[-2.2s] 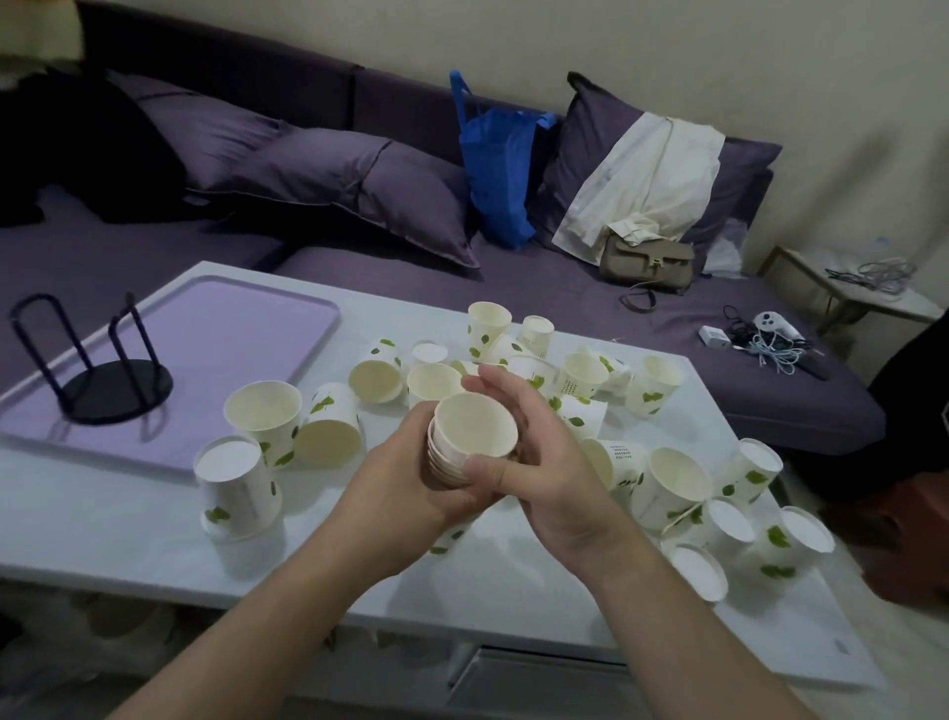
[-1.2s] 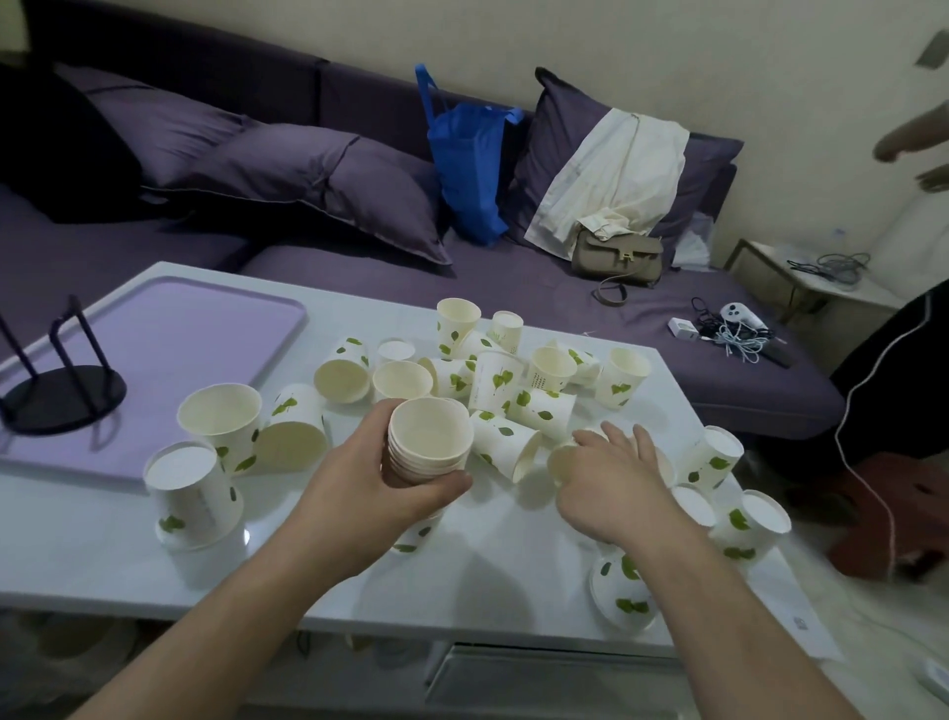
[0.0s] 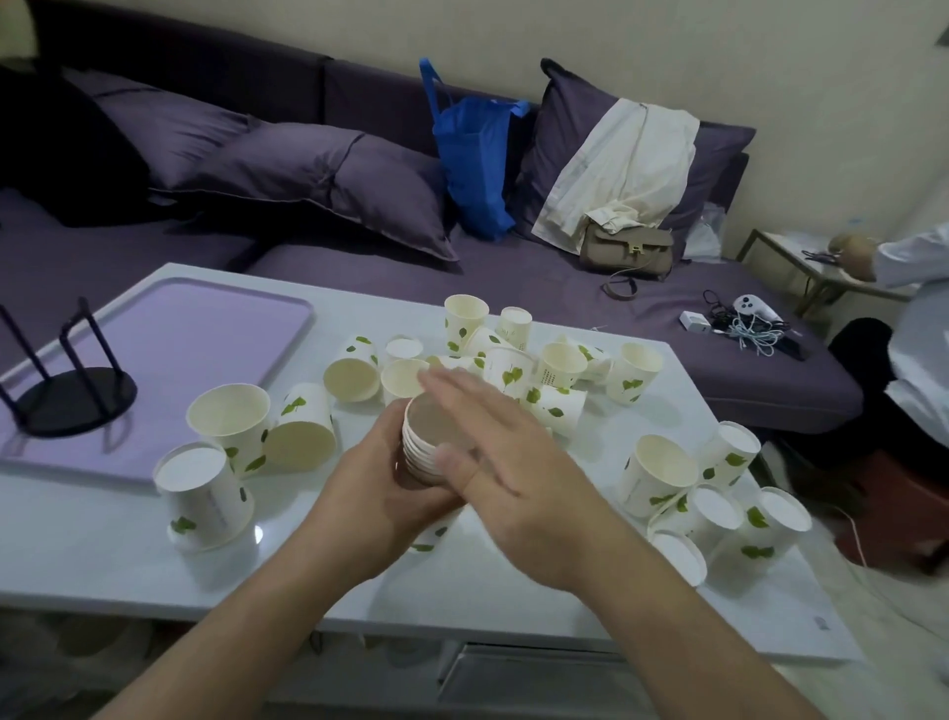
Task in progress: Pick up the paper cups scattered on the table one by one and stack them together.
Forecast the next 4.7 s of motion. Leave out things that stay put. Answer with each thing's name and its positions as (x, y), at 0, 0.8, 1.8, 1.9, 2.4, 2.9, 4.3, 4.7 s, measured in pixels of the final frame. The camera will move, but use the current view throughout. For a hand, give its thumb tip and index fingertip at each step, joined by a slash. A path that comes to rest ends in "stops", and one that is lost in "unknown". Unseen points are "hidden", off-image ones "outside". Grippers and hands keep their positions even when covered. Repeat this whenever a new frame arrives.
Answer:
stack of nested paper cups: (436, 465) (436, 457) (426, 465) (426, 466) (440, 465) (424, 461) (384, 456) (382, 456)
white leaf-print paper cup: (675, 563) (675, 563) (675, 563) (675, 563) (675, 563) (625, 538) (389, 358) (354, 379)
left hand: (473, 486)/(451, 407) (481, 476)/(446, 404) (467, 500)/(448, 417) (469, 497)/(451, 416) (479, 483)/(451, 411) (465, 476)/(434, 399) (422, 474)/(402, 410) (419, 480)/(396, 412)
right hand: (442, 442)/(423, 372) (582, 381)/(560, 363) (422, 501)/(417, 391) (423, 500)/(411, 395) (685, 488)/(651, 485) (630, 499)/(639, 513) (393, 431)/(408, 364) (371, 461)/(380, 323)

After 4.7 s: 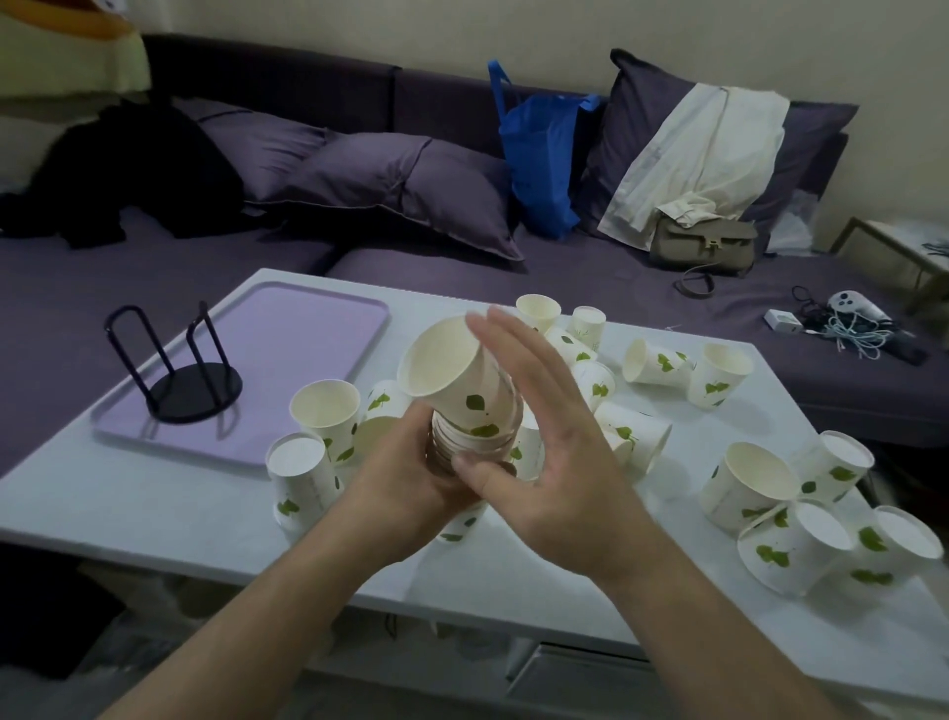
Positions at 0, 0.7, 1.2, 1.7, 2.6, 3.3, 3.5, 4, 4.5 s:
stack of nested paper cups: (469, 453) (459, 442) (449, 440) (460, 446) (458, 444) (463, 444) (463, 450) (466, 442) (469, 442)
white leaf-print paper cup: (526, 445) (526, 445) (526, 439) (552, 327) hidden hidden hidden hidden hidden
white leaf-print paper cup: (581, 450) (581, 450) (581, 450) (581, 450) (577, 452) (552, 308) (472, 374) hidden hidden
left hand: (505, 477)/(481, 411) (498, 465)/(467, 392) (489, 463)/(461, 394) (498, 470)/(469, 407) (497, 470)/(470, 399) (502, 470)/(472, 408) (495, 478)/(472, 417) (500, 471)/(474, 411) (503, 471)/(476, 411)
right hand: (466, 457)/(479, 324) (551, 428)/(538, 398) (524, 418)/(556, 394) (535, 382)/(517, 342) (615, 467)/(582, 428) (603, 322)/(603, 266) (525, 401)/(477, 355) (609, 385)/(623, 340) (634, 477)/(643, 446)

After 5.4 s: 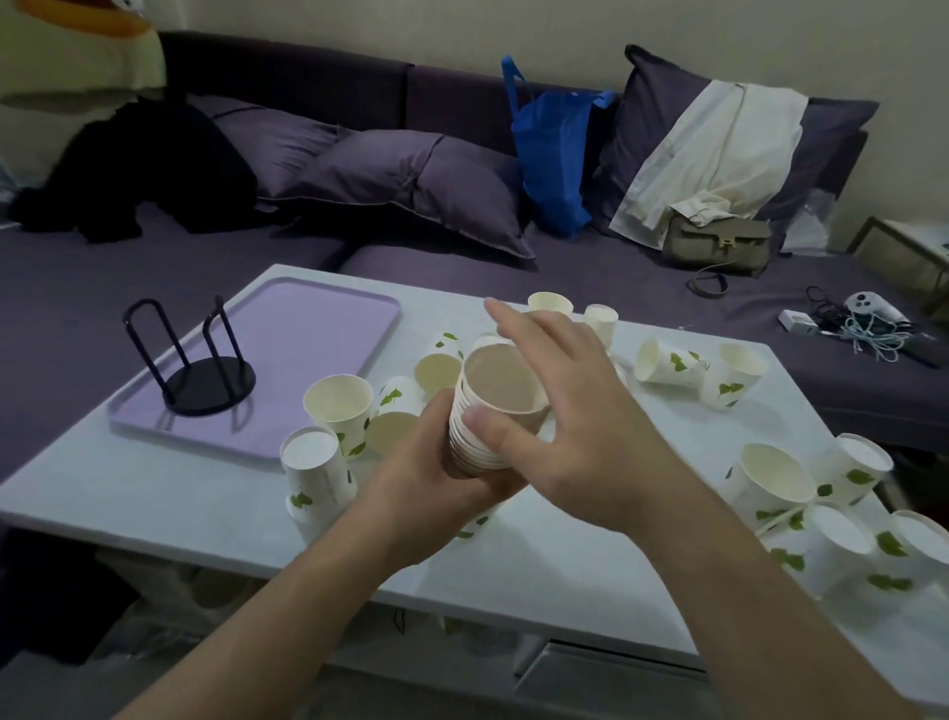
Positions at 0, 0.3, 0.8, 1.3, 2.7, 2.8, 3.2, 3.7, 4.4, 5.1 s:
stack of nested paper cups: (483, 436) (485, 436) (491, 433) (489, 434) (455, 421) (455, 421) (461, 429) (461, 421) stops
white leaf-print paper cup: hidden hidden (591, 385) (612, 397) hidden hidden hidden hidden hidden hidden
white leaf-print paper cup: hidden hidden hidden hidden (519, 400) (522, 384) (503, 280) hidden hidden hidden
white leaf-print paper cup: (547, 372) (547, 372) (547, 372) (547, 372) (547, 372) (547, 372) (547, 372) (547, 372) (551, 399) (475, 351)
left hand: (524, 475)/(496, 407) (523, 470)/(490, 404) (525, 464)/(497, 400) (521, 469)/(495, 407) (496, 452)/(461, 391) (498, 450)/(463, 387) (497, 459)/(466, 404) (497, 452)/(466, 393) (501, 454)/(474, 396) (497, 460)/(479, 392)
right hand: (474, 408)/(490, 306) (558, 360)/(560, 319) (567, 393)/(578, 367) (594, 386)/(633, 352) (497, 416)/(520, 426) (502, 391)/(535, 410) (502, 284)/(542, 219) (518, 350)/(495, 303) (556, 428)/(545, 383) (466, 392)/(468, 300)

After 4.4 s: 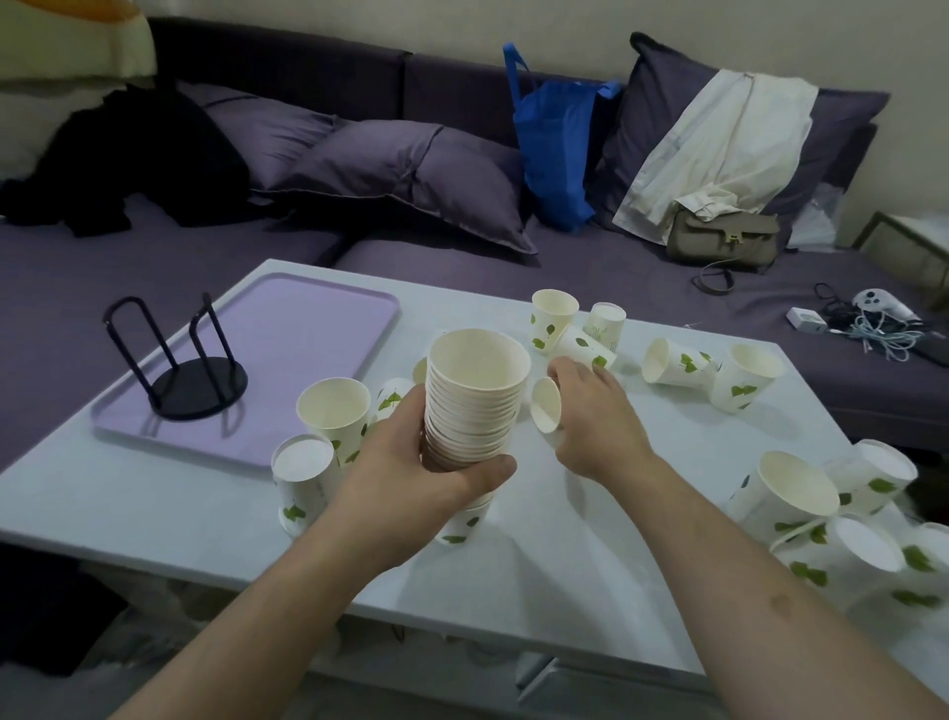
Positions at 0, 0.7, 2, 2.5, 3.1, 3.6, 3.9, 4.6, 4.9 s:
stack of nested paper cups: (470, 429) (471, 426) (481, 426) (484, 419) (483, 405) (486, 391) (492, 399) (515, 411) (541, 408)
white leaf-print paper cup: (558, 404) (485, 361) hidden hidden hidden hidden hidden hidden hidden
white leaf-print paper cup: hidden hidden (582, 311) (501, 333) hidden hidden hidden hidden hidden
white leaf-print paper cup: (552, 318) (552, 318) (552, 318) (552, 318) (552, 318) (544, 313) (536, 269) (521, 342) hidden
left hand: (508, 467)/(479, 404) (504, 473)/(484, 399) (517, 467)/(482, 409) (531, 460)/(491, 389) (518, 443)/(489, 391) (522, 430)/(491, 376) (525, 438)/(497, 382) (553, 457)/(526, 388) (574, 454)/(547, 391)
right hand: (563, 433)/(551, 385) (473, 404)/(474, 302) (594, 306)/(558, 296) (512, 378)/(514, 282) (551, 306)/(549, 297) (533, 330)/(530, 296) (535, 271)/(545, 231) (558, 317)/(536, 259) (736, 379)/(750, 317)

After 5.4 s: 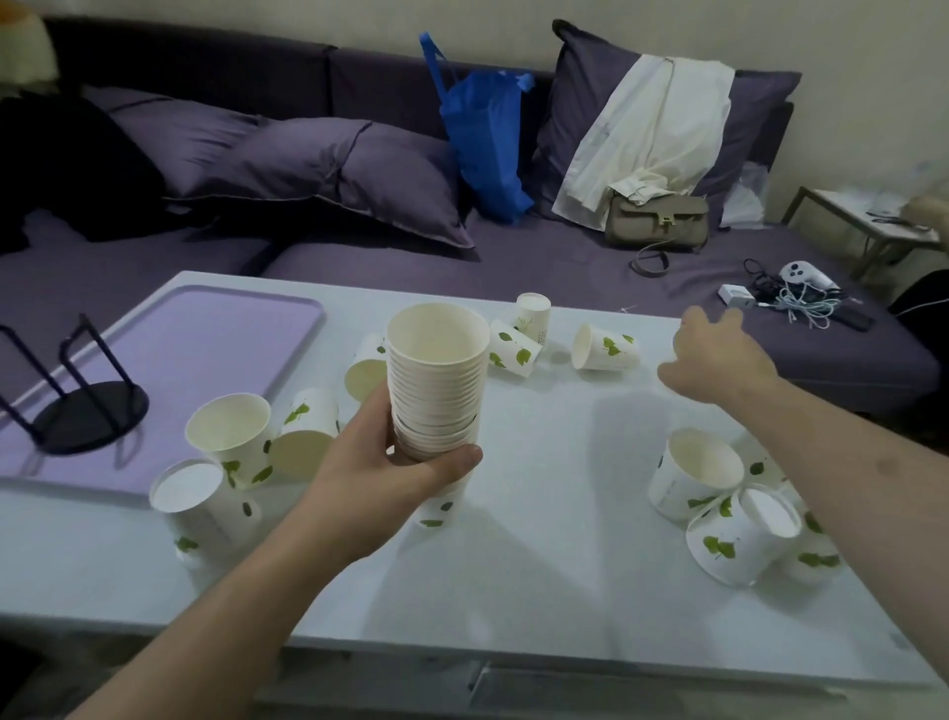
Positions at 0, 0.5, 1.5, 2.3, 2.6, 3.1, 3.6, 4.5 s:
stack of nested paper cups: (436, 408) (416, 425) (435, 424) (418, 432) (447, 428) (470, 444) (467, 444) (478, 434)
white leaf-print paper cup: (685, 356) (466, 226) hidden hidden hidden hidden hidden hidden
white leaf-print paper cup: (692, 474) (692, 474) (687, 482) (355, 369) hidden hidden hidden hidden
white leaf-print paper cup: (743, 534) (743, 534) (743, 534) (743, 534) (743, 534) (741, 563) (678, 347) hidden
left hand: (472, 456)/(445, 394) (453, 467)/(424, 404) (472, 474)/(441, 405) (470, 480)/(444, 409) (483, 483)/(443, 408) (504, 505)/(472, 433) (500, 507)/(466, 436) (512, 496)/(476, 422)
right hand: (675, 364)/(694, 346) (495, 209)/(501, 168) (689, 476)/(649, 421) (363, 383)/(379, 271) (603, 404)/(580, 342) (743, 540)/(691, 501) (637, 365)/(601, 312) (576, 397)/(564, 311)

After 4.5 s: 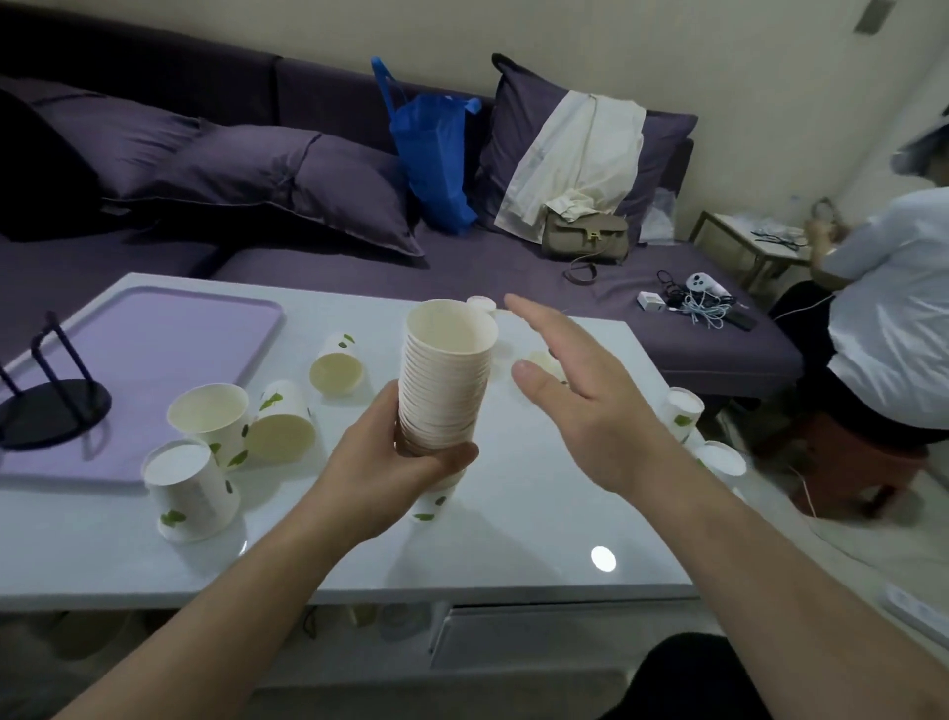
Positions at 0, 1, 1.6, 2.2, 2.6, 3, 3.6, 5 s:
stack of nested paper cups: (442, 404) (430, 406) (384, 408) (395, 396) (427, 391) (453, 398) (424, 397) (377, 388)
white leaf-print paper cup: (718, 466) (566, 288) (387, 273) hidden hidden hidden hidden hidden
white leaf-print paper cup: (678, 414) (678, 414) (678, 414) (678, 414) (664, 426) (653, 436) (567, 294) hidden
left hand: (470, 450)/(439, 394) (456, 460)/(426, 398) (417, 449)/(386, 384) (427, 446)/(395, 384) (460, 444)/(430, 383) (482, 452)/(457, 397) (456, 450)/(427, 390) (409, 440)/(378, 382)
right hand: (518, 362)/(508, 301) (571, 309)/(541, 295) (378, 335)/(375, 283) (513, 318)/(515, 266) (643, 425)/(660, 386) (654, 438)/(656, 404) (572, 316)/(551, 302) (410, 303)/(398, 237)

